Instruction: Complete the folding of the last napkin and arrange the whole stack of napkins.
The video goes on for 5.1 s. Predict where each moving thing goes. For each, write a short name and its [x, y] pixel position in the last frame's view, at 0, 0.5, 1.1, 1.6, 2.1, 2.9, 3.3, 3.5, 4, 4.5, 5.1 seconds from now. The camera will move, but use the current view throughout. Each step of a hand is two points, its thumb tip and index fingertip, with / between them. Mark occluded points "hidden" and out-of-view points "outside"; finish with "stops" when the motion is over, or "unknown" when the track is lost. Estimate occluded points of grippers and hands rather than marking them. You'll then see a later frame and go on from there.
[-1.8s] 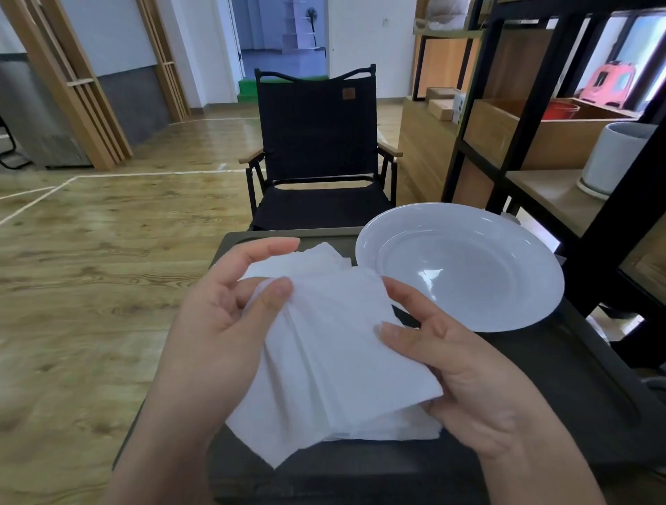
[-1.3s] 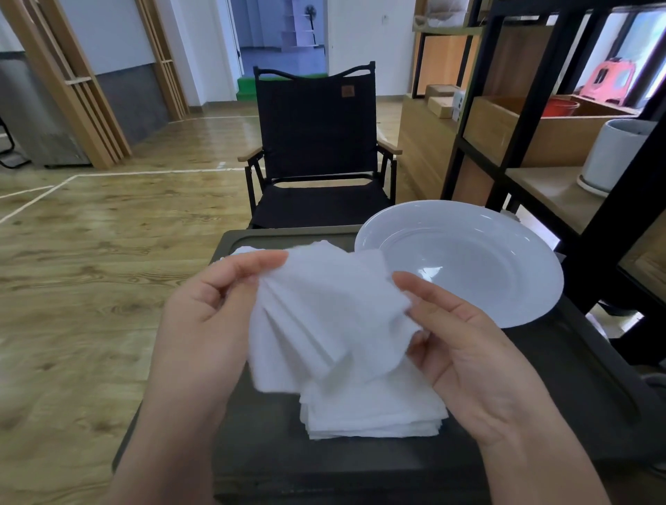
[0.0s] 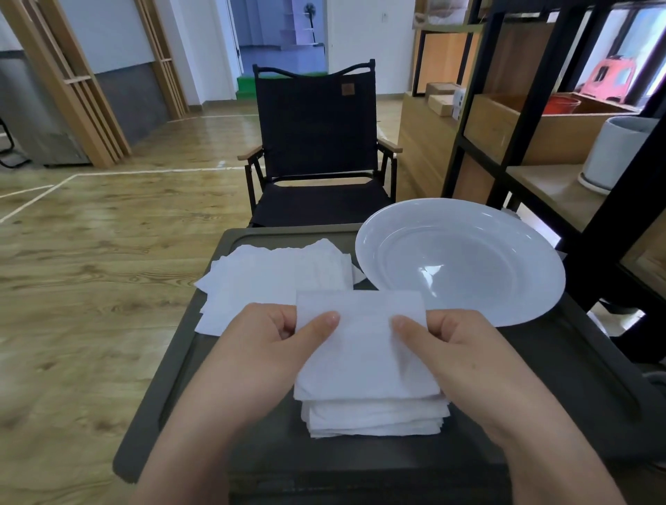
white paper napkin: [363, 346] [372, 368] [372, 368] [372, 368] [372, 368] hidden hidden hidden hidden hidden hidden
white paper napkin: hidden [269, 337] [272, 362] [273, 364] [356, 326] [368, 363] stops
left hand: [337, 309]/[338, 354] [264, 342]/[238, 336] [257, 335]/[245, 332] [261, 327]/[259, 332] [339, 296]/[339, 303] [256, 306]/[239, 274] [284, 325]/[264, 294] [305, 333]/[292, 311] [275, 311]/[265, 276] [234, 304]/[245, 298] [248, 284]/[257, 279]
right hand: [389, 316]/[383, 354] [413, 313]/[441, 327] [406, 306]/[423, 324] [403, 301]/[417, 321] [361, 321]/[363, 271] [439, 281]/[453, 296] [444, 275]/[455, 291] [444, 273]/[453, 290] [446, 273]/[456, 291] [435, 276]/[445, 294] [399, 290]/[409, 302]

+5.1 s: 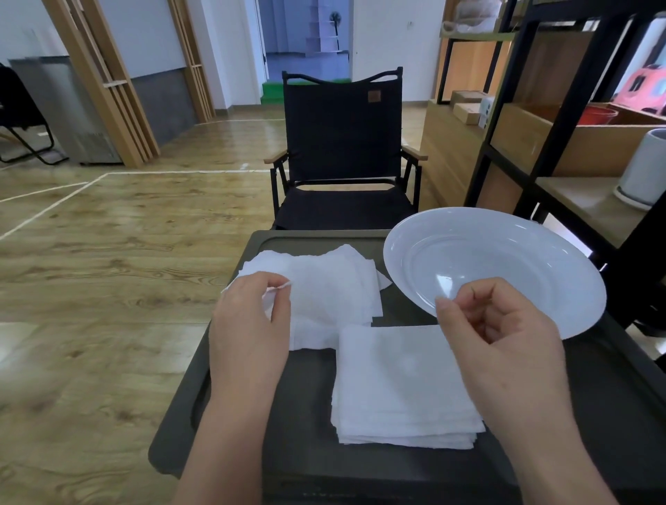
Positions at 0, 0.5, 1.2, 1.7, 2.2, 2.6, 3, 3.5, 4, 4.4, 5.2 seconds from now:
white paper napkin: [293, 297] [368, 310] [415, 350] [403, 365] [401, 376] [401, 376] hidden hidden hidden hidden hidden
white paper napkin: hidden hidden [304, 306] [304, 306] [304, 306] [313, 301] [369, 322] [397, 373] [396, 357] [405, 343] [404, 384]
left hand: [281, 285]/[289, 281] [373, 312]/[363, 282] [384, 301]/[394, 304] [361, 311]/[343, 348] [318, 337]/[309, 314] [296, 310]/[299, 317] [313, 292]/[326, 293] [361, 292]/[360, 235] [371, 319]/[375, 295] [394, 324]/[371, 273] [298, 322]/[283, 294]
right hand: [436, 299]/[447, 312] [443, 302]/[440, 236] [440, 297]/[437, 276] [441, 326]/[442, 288] [472, 309]/[472, 299] [459, 306]/[456, 308] [385, 337]/[415, 255] [446, 289]/[456, 260] [416, 328]/[418, 294] [425, 316]/[425, 312] [459, 303]/[465, 300]

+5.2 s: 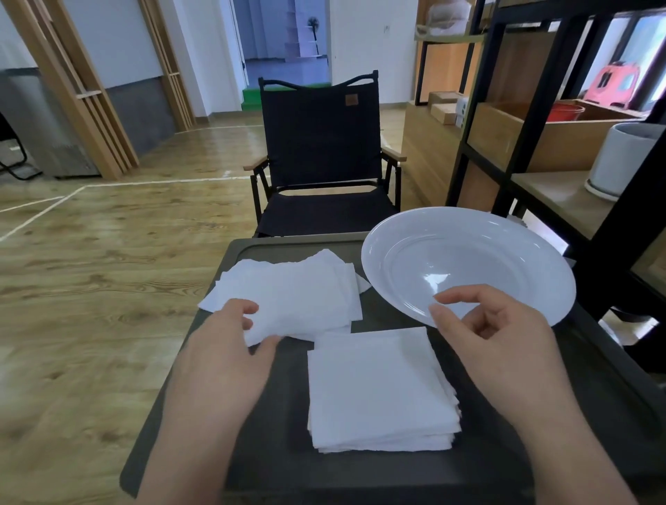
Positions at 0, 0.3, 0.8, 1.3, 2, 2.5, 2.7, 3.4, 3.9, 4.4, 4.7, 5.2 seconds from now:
white paper napkin: [289, 304] [285, 303] [282, 306] [283, 304] [285, 290] [353, 332] [356, 322] [368, 321] [382, 333] [417, 330] [418, 329] [407, 340]
white paper napkin: hidden hidden hidden hidden hidden hidden hidden hidden [365, 327] [318, 324] [262, 323] [223, 322]
left hand: [275, 332]/[260, 303] [276, 333]/[276, 307] [296, 329]/[303, 324] [283, 326]/[289, 334] [262, 275]/[285, 276] [269, 263]/[303, 257] [337, 307]/[329, 275] [357, 317]/[320, 235] [319, 291]/[319, 277] [240, 271]/[244, 268] [189, 304]/[194, 286] [388, 319]/[377, 287]
right hand: [431, 304]/[437, 301] [419, 305]/[421, 308] [420, 307]/[418, 310] [419, 304]/[416, 310] [403, 305]/[398, 298] [403, 299]/[388, 291] [400, 301]/[406, 265] [407, 302]/[425, 238] [441, 305]/[433, 231] [456, 299]/[446, 232] [473, 286]/[466, 228] [466, 295]/[448, 239]

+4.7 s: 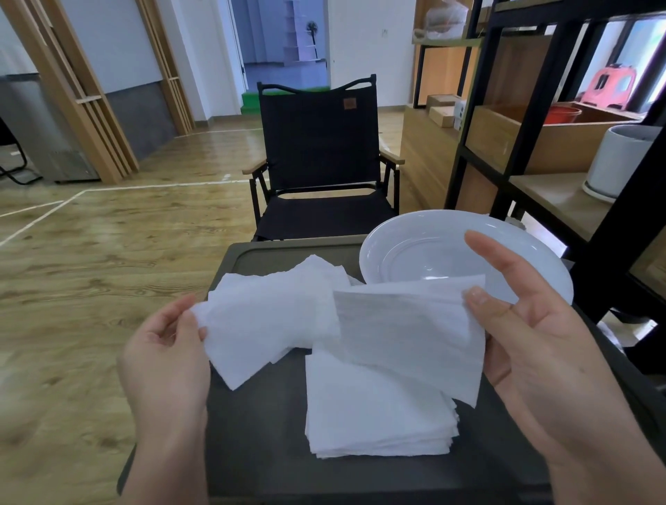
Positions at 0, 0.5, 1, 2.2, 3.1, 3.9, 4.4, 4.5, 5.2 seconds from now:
white paper napkin: [414, 333] [402, 345] [399, 351] [362, 376] [377, 387] hidden hidden hidden hidden
white paper napkin: [260, 328] [219, 329] [219, 329] [219, 329] [261, 295] [403, 368] [384, 364] [377, 353] [375, 359]
left hand: [187, 309]/[192, 291] [384, 324]/[373, 292] [361, 322]/[362, 292] [340, 340]/[311, 299] [256, 301]/[260, 305] [379, 328]/[375, 276] [360, 334]/[355, 326] [355, 332]/[351, 329] [336, 340]/[325, 293]
right hand: [469, 290]/[461, 232] [462, 299]/[444, 244] [449, 297]/[434, 250] [393, 348]/[374, 355] [422, 289]/[396, 298] [396, 355]/[381, 327] [396, 318]/[373, 321] [397, 324]/[412, 273] [408, 324]/[400, 354]

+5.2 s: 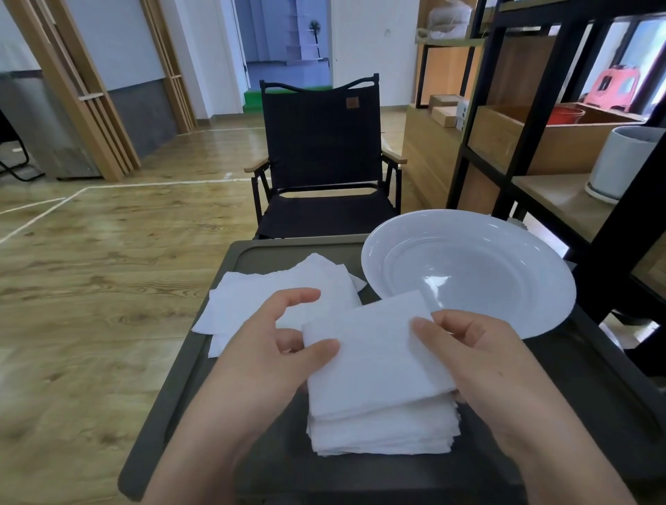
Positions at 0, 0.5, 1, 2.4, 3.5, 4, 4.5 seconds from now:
white paper napkin: [377, 356] [380, 385] [380, 385] hidden hidden hidden hidden
white paper napkin: [265, 302] [265, 302] [268, 307] [367, 343] [379, 379] stops
white paper napkin: hidden hidden hidden hidden [288, 307] [284, 307] [299, 286]
left hand: [338, 337]/[327, 291] [294, 342]/[274, 283] [292, 329]/[292, 306] [362, 326]/[353, 306] [264, 328]/[251, 299] [261, 322]/[268, 316] [290, 281]/[300, 269]
right hand: [410, 322]/[401, 352] [431, 306]/[455, 336] [424, 306]/[442, 333] [405, 339]/[396, 286] [448, 308]/[448, 305] [427, 310]/[422, 306] [405, 306]/[397, 292]

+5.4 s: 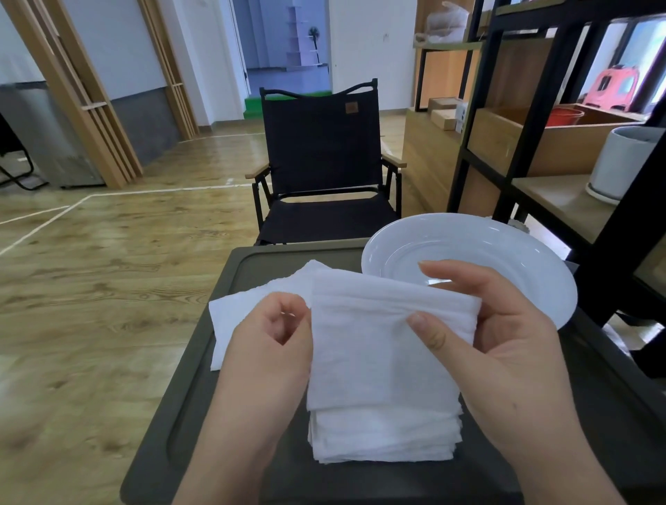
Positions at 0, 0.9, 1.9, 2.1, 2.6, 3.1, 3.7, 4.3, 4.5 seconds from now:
white paper napkin: [383, 342] [373, 356] [381, 356] [381, 378] [382, 384] [382, 384] [382, 384] hidden hidden
white paper napkin: [260, 312] [260, 312] [260, 312] [260, 312] [260, 312] [262, 320] [277, 293] [379, 346] [384, 341]
left hand: [321, 312]/[326, 315] [359, 317]/[355, 278] [341, 351]/[353, 310] [338, 371]/[344, 334] [280, 344]/[264, 323] [287, 336]/[282, 307] [257, 280]/[273, 295] [346, 312]/[315, 250] [360, 310]/[345, 282]
right hand: [415, 333]/[416, 273] [423, 327]/[383, 325] [414, 330]/[416, 281] [410, 352]/[415, 299] [413, 323]/[428, 298] [414, 321]/[426, 296] [397, 320]/[395, 306] [407, 318]/[438, 223] [406, 321]/[441, 222]

